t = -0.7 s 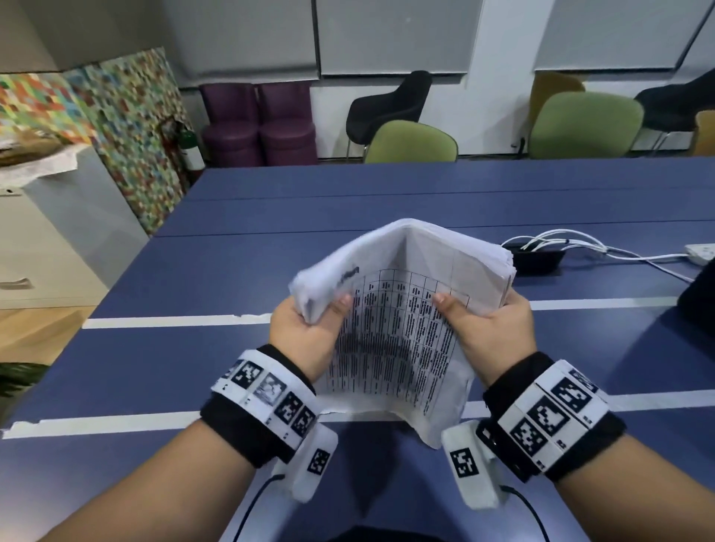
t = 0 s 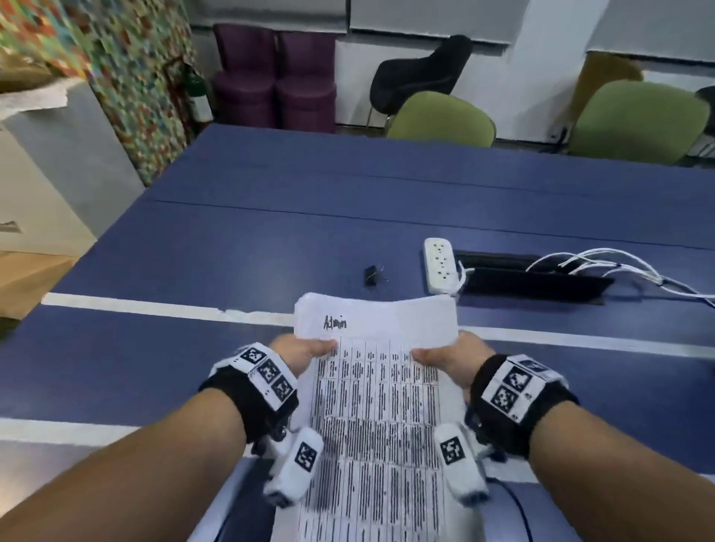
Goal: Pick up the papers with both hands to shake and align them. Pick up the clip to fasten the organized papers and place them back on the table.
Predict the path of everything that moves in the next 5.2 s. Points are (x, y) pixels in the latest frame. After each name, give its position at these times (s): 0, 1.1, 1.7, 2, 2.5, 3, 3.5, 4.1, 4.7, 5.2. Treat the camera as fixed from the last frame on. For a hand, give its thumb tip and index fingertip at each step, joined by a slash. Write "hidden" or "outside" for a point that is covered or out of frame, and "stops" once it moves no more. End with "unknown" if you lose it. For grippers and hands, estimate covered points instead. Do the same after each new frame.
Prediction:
stack of printed papers: (377, 430) (366, 413) (360, 444) (361, 452) (365, 448) (367, 452) (352, 429) (377, 399) (380, 383) (402, 362)
black binder clip: (372, 275) (361, 277) (388, 287) (391, 290) (425, 292) (411, 298) (396, 287) (396, 251) (374, 226) (415, 188)
left hand: (341, 339)/(321, 344) (329, 351)/(321, 356) (342, 351)/(341, 351) (346, 350)/(344, 349) (358, 350)/(350, 344) (352, 355)/(344, 334) (385, 278)/(369, 272) (382, 249)/(370, 270) (360, 223)/(345, 240) (330, 370)/(316, 334)
right hand: (412, 355)/(418, 343) (374, 284)/(375, 279) (383, 274)/(403, 272) (404, 302)/(396, 258) (424, 280)/(427, 260) (408, 286)/(397, 262) (381, 260)/(376, 264) (367, 329)/(378, 227) (458, 319)/(459, 288) (469, 293)/(476, 272)

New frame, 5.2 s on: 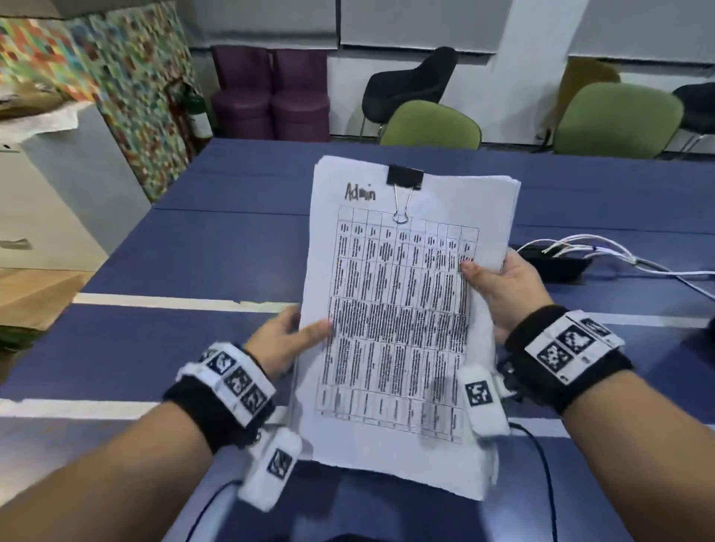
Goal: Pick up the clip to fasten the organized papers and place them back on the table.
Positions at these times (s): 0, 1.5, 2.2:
stack of printed papers: (400, 324) (347, 304) (348, 290)
black binder clip: (404, 179) (341, 242) (346, 230)
left hand: (341, 324)/(326, 309) (301, 350)/(298, 343) (295, 346)/(297, 323)
right hand: (453, 263)/(459, 247) (393, 349)/(398, 345) (408, 344)/(407, 337)

